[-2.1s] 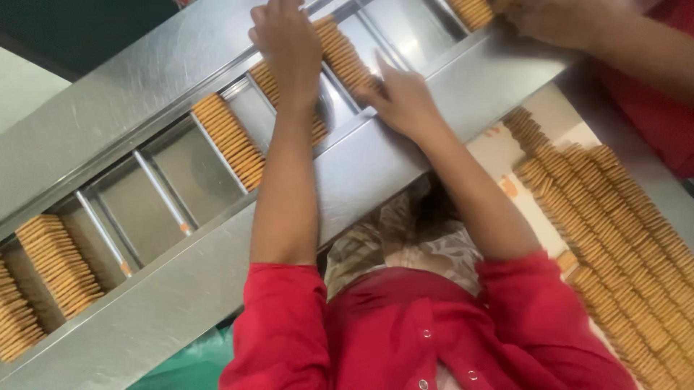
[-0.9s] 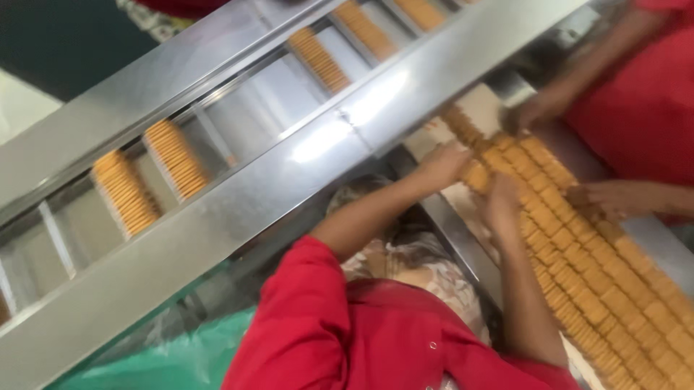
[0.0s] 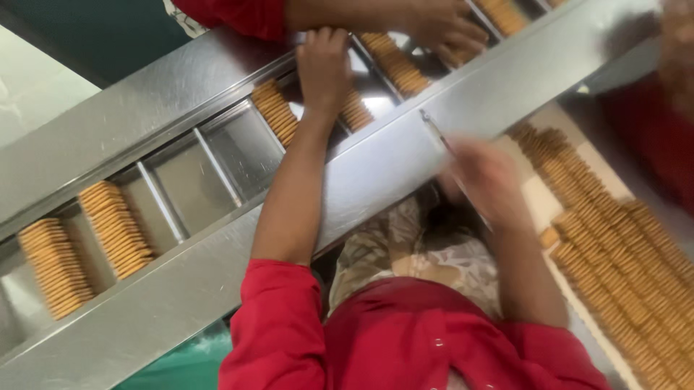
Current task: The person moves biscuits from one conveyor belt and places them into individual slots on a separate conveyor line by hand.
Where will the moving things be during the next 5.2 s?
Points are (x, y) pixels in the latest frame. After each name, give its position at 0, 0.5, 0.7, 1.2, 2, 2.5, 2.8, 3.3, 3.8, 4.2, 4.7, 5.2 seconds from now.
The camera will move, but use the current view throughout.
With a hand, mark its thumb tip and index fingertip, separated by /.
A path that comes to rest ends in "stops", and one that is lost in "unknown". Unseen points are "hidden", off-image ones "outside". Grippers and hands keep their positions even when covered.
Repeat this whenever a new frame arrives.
stack of biscuits: (580, 276) (580, 276) (580, 276) (575, 271) (397, 64) hidden hidden hidden hidden hidden hidden hidden
stack of biscuits: hidden hidden hidden hidden hidden (528, 223) (528, 223) (487, 208) (516, 195) (294, 119) (304, 87) hidden
left hand: (342, 45)/(342, 34) (505, 188)/(508, 183) (514, 229)/(524, 216) (527, 249)/(549, 233) (381, 52)/(373, 28) (392, 65)/(401, 49) (491, 198)/(514, 184) (447, 200)/(460, 181) (497, 199)/(507, 166) (272, 102)/(264, 73) (238, 63)/(248, 58) (460, 250)/(480, 224)
right hand: (466, 142)/(470, 110) (545, 318)/(541, 254) (537, 305)/(571, 266) (580, 313)/(597, 302) (400, 98)/(427, 56) (411, 179)/(444, 135) (495, 262)/(539, 235) (513, 239)/(518, 226) (502, 217)/(531, 189) (302, 153)/(319, 117) (346, 225)/(354, 167) (545, 331)/(585, 312)

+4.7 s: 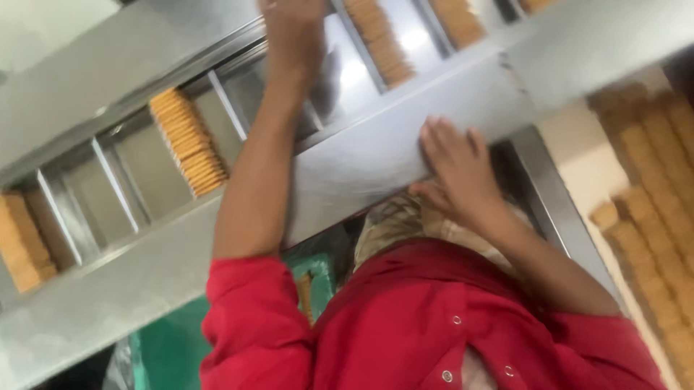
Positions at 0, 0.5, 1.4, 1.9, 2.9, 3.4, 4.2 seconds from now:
stack of biscuits: (638, 258) (638, 258) (615, 210) (340, 62) hidden hidden hidden
stack of biscuits: hidden hidden hidden hidden (563, 187) (501, 180) (414, 29)
left hand: (311, 12)/(320, 7) (531, 224)/(559, 197) (592, 202)/(622, 179) (332, 67)/(339, 26) (492, 154)/(506, 147) (484, 162)/(484, 160) (368, 3)/outside
right hand: (412, 190)/(427, 130) (616, 316)/(671, 302) (593, 224)/(631, 209) (340, 90)/(359, 50) (557, 230)/(592, 213) (498, 207)/(527, 180) (446, 93)/(472, 53)

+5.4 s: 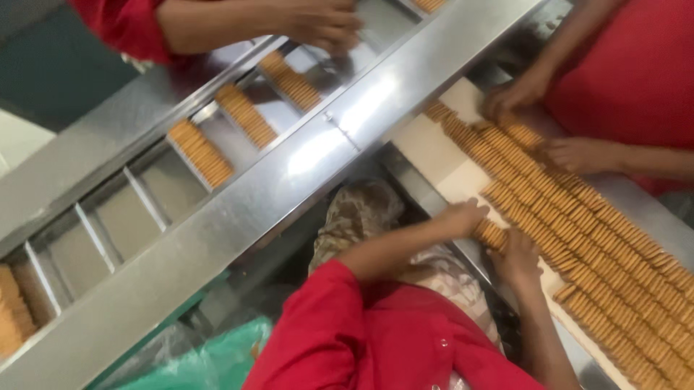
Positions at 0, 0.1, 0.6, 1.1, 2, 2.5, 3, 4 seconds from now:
stack of biscuits: (490, 234) (478, 215) (242, 98) (277, 93) hidden hidden hidden hidden
stack of biscuits: hidden hidden hidden hidden (421, 214) (286, 155) (240, 126) hidden
stack of biscuits: hidden hidden hidden hidden hidden (334, 259) (334, 259) (484, 285)
left hand: (481, 226)/(485, 215) (464, 215)/(476, 194) (239, 98)/(226, 79) (258, 107)/(260, 95) (400, 206)/(407, 197) (272, 141)/(268, 132) unknown
right hand: (489, 250)/(507, 222) (476, 236)/(498, 209) (248, 128)/(262, 87) (322, 225)/(325, 181) (426, 238)/(440, 214) (307, 174)/(303, 135) (284, 237)/(297, 190) (480, 323)/(506, 301)

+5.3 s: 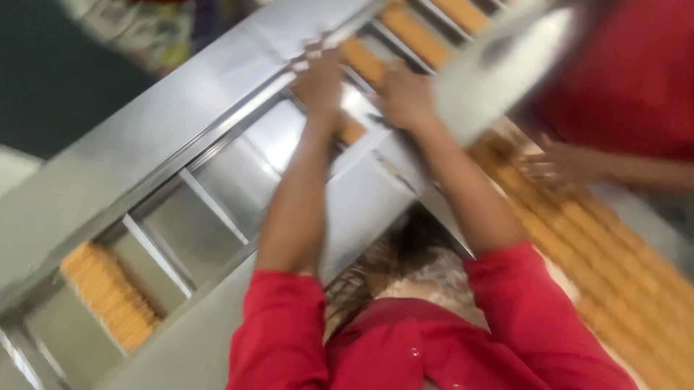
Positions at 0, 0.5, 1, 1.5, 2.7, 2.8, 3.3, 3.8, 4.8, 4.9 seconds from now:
stack of biscuits: hidden (548, 230) (553, 234) (539, 234) (371, 151) (371, 142) (377, 134) hidden hidden hidden
small bunch of biscuits: hidden hidden hidden hidden hidden hidden (541, 241) (448, 147) hidden hidden
left hand: (330, 63)/(330, 54) (460, 180)/(469, 166) (497, 224)/(507, 211) (504, 217)/(503, 209) (389, 178)/(396, 163) (394, 167)/(398, 158) (405, 157)/(408, 137) (431, 137)/(437, 106) (510, 298)/(520, 286) (501, 292)/(514, 286)
right hand: (367, 102)/(384, 71) (467, 241)/(499, 203) (553, 258)/(563, 243) (532, 247)/(547, 224) (503, 241)/(518, 208) (546, 249)/(547, 224) (537, 240)/(539, 234) (472, 145)/(468, 138) (583, 337)/(600, 314) (578, 333)/(587, 313)

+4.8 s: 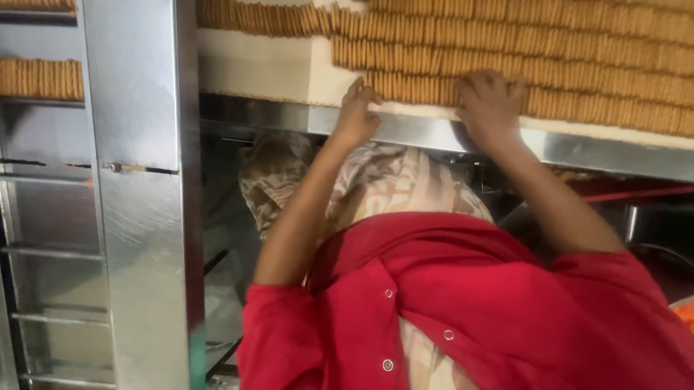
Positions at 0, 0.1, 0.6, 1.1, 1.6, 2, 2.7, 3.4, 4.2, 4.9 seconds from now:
stack of biscuits: (412, 89) (412, 88) (367, 83) outside hidden hidden hidden hidden hidden hidden
stack of biscuits: hidden hidden hidden (311, 44) (311, 44) (343, 68) (45, 80) hidden hidden hidden
stack of biscuits: hidden hidden hidden hidden hidden hidden hidden (427, 94) (393, 102) outside
left hand: (376, 115)/(378, 96) (371, 114)/(377, 100) (348, 87)/(342, 63) outside (148, 27)/(136, 11) (309, 72)/(309, 52) (29, 63)/(5, 51) unknown
right hand: (456, 112)/(462, 78) (450, 111)/(451, 84) (382, 104)/(382, 58) outside (330, 125)/(336, 66) (385, 77)/(378, 60) (111, 96)/(58, 38) (322, 138)/(313, 95) (408, 131)/(414, 86) (60, 205)/(56, 163)

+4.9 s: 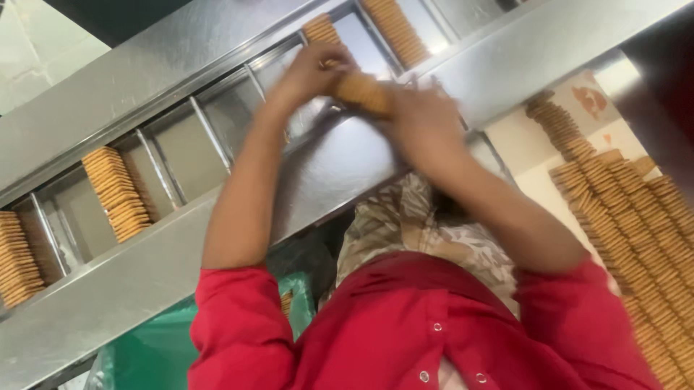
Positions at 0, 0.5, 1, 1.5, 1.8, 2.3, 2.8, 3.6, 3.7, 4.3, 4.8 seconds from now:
stack of biscuits: (364, 94) (339, 50) hidden hidden hidden hidden hidden hidden hidden hidden hidden
stack of biscuits: hidden hidden (587, 179) (518, 190) (505, 179) (391, 103) (390, 61) hidden hidden hidden hidden
left hand: (348, 71)/(355, 62) (315, 19)/(315, 14) (483, 164)/(507, 140) (475, 168)/(497, 155) (481, 167)/(490, 154) (376, 78)/(367, 54) (361, 48)/(358, 39) (408, 66)/(409, 52) (412, 68)/(414, 52) (518, 20)/(525, 15) (469, 49)/(475, 36)
right hand: (376, 128)/(392, 104) (358, 97)/(368, 74) (472, 190)/(525, 159) (541, 221)/(549, 205) (504, 202)/(526, 176) (406, 136)/(426, 90) (411, 189)/(427, 141) (436, 54)/(441, 32) (438, 52)/(446, 29) unknown

